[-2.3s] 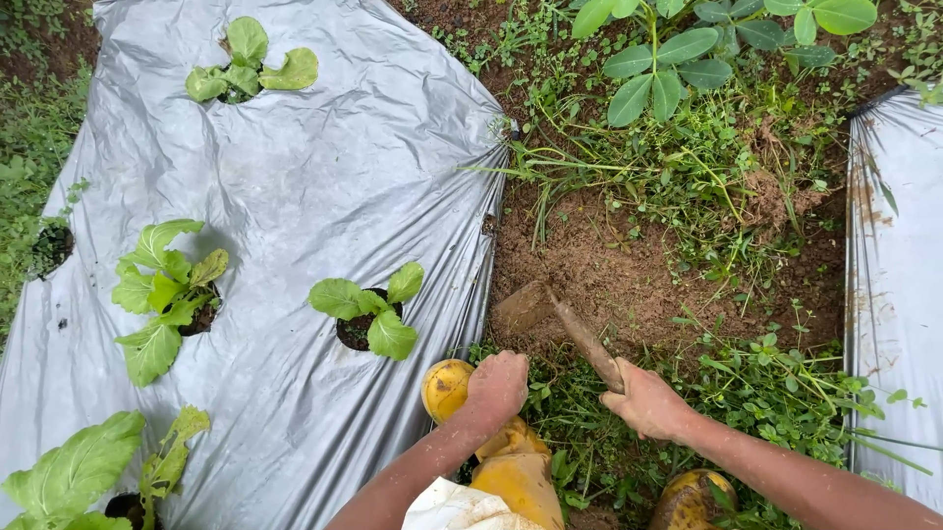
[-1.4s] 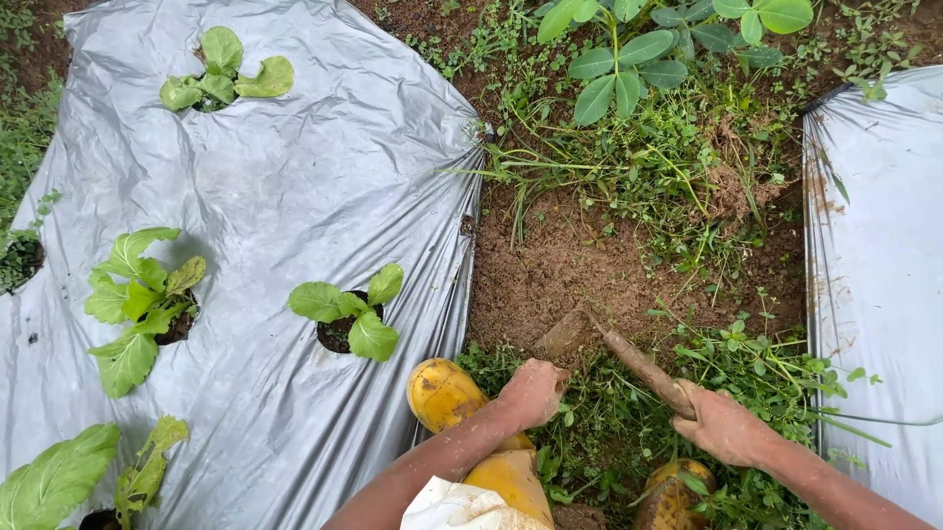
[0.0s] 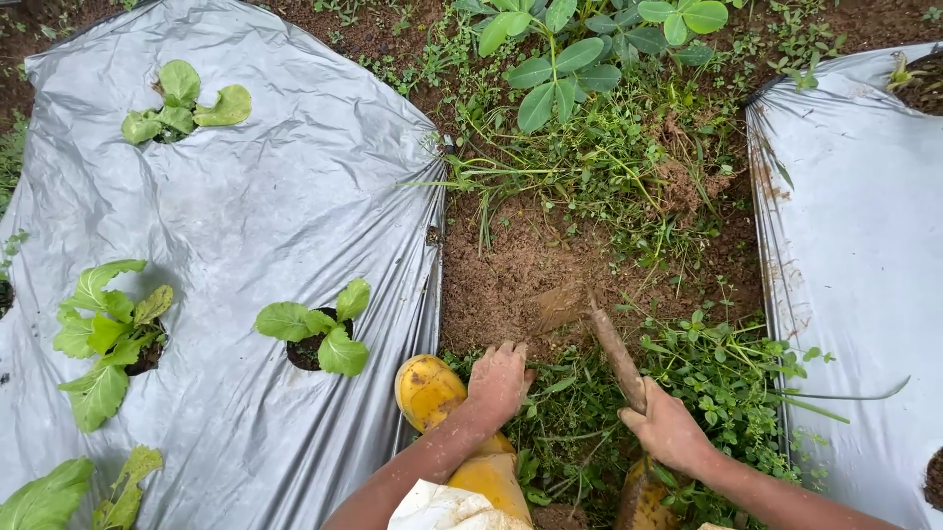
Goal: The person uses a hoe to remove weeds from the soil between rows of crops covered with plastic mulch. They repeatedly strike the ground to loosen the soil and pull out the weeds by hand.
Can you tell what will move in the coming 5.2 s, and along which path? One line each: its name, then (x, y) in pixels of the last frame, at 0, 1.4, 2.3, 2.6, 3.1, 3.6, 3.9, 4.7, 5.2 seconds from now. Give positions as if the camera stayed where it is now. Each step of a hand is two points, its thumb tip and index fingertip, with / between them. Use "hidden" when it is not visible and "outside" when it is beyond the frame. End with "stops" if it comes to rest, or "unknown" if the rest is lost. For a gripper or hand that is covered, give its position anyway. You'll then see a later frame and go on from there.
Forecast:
small hand hoe with wooden handle: (609, 336) (635, 357) (680, 338) (659, 344) (689, 362) (673, 357) (720, 341) (726, 334) (667, 363)
clump of weeds and soil: (541, 375) (564, 387) (604, 349) (604, 355) (606, 350) (587, 367) (586, 367) (570, 368) (568, 365)
left hand: (531, 373)/(523, 349) (560, 388)/(541, 384) (595, 368)/(613, 349) (597, 374)/(609, 364) (592, 354)/(602, 316) (566, 365)/(576, 368) (577, 373)/(575, 371) (532, 364)/(559, 362) (560, 393)/(561, 371)
right hand: (623, 413)/(631, 407) (654, 435)/(668, 399) (680, 426)/(701, 429) (667, 425)/(684, 420) (687, 448)/(708, 441) (672, 438)/(689, 438) (683, 418)/(703, 425) (687, 417)/(705, 421) (669, 438)/(685, 436)

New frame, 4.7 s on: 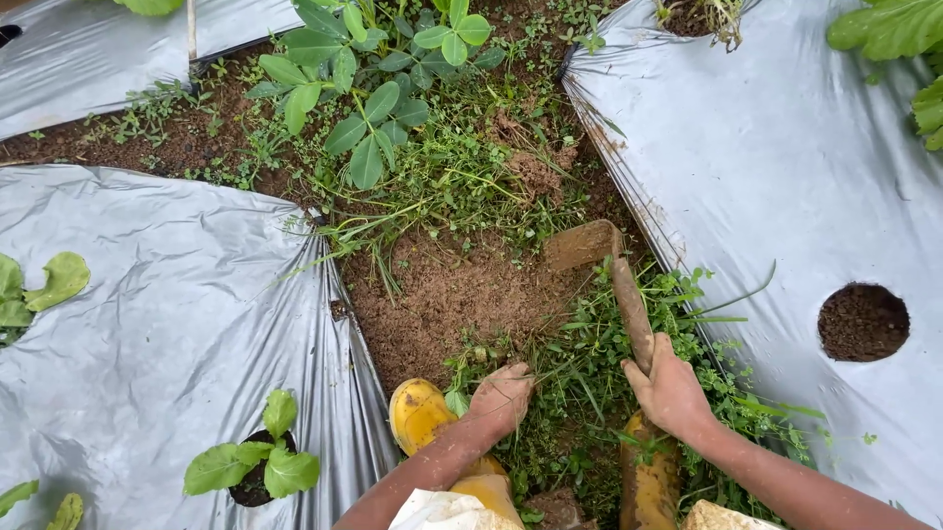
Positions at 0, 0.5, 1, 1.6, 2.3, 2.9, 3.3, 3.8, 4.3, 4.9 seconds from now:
small hand hoe with wooden handle: (626, 289) (592, 334) (584, 349) (583, 351) (576, 349) (583, 357) (601, 391) (614, 402) (649, 295) (576, 167)
clump of weeds and soil: (528, 364) (521, 365) (516, 368) (516, 369) (515, 369) (521, 372) (542, 380) (555, 382) (565, 247) (512, 137)
left hand: (492, 376)/(516, 363) (523, 395)/(518, 372) (547, 393)/(519, 391) (554, 384)/(482, 355) (510, 399)/(505, 365) (503, 405)/(511, 366) (526, 414)/(535, 374) (533, 422)/(551, 377) (553, 299)/(568, 240) (499, 172)/(520, 125)
right hand: (625, 377)/(641, 373) (619, 402)/(631, 393) (615, 431)/(631, 419) (610, 429)/(631, 388) (600, 421)/(611, 407) (610, 438)/(630, 394) (637, 474)/(651, 463) (658, 494)/(630, 454) (676, 409)/(664, 390) (578, 250)/(578, 242)

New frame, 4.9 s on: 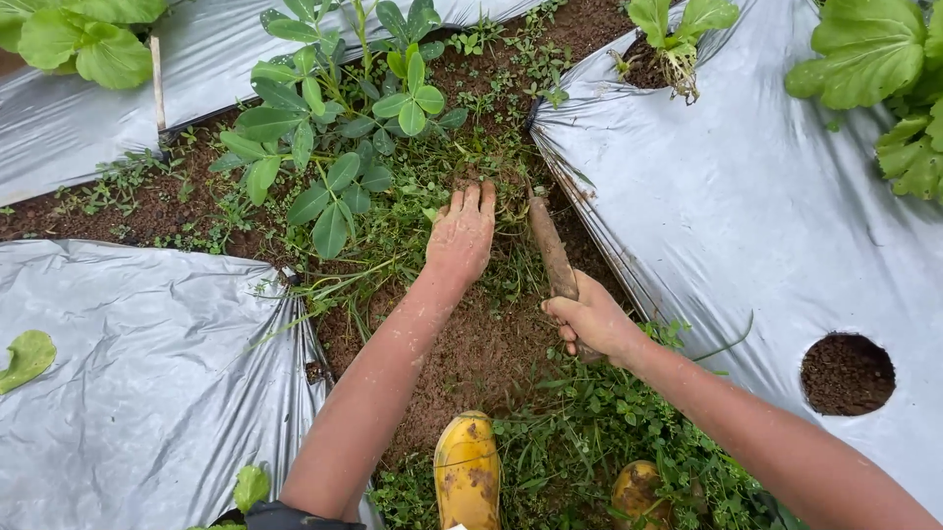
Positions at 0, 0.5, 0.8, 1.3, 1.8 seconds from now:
small hand hoe with wooden handle: (545, 230) (545, 227) (544, 229) (541, 238) (642, 193)
left hand: (472, 230)/(490, 183) (500, 249)/(517, 201) (511, 254)/(510, 201) (497, 245)/(512, 192) (509, 250)/(501, 197)
right hand: (552, 313)/(552, 304) (554, 309)/(556, 300) (544, 307)/(548, 302) (533, 321)/(537, 315) (614, 283)/(627, 283)

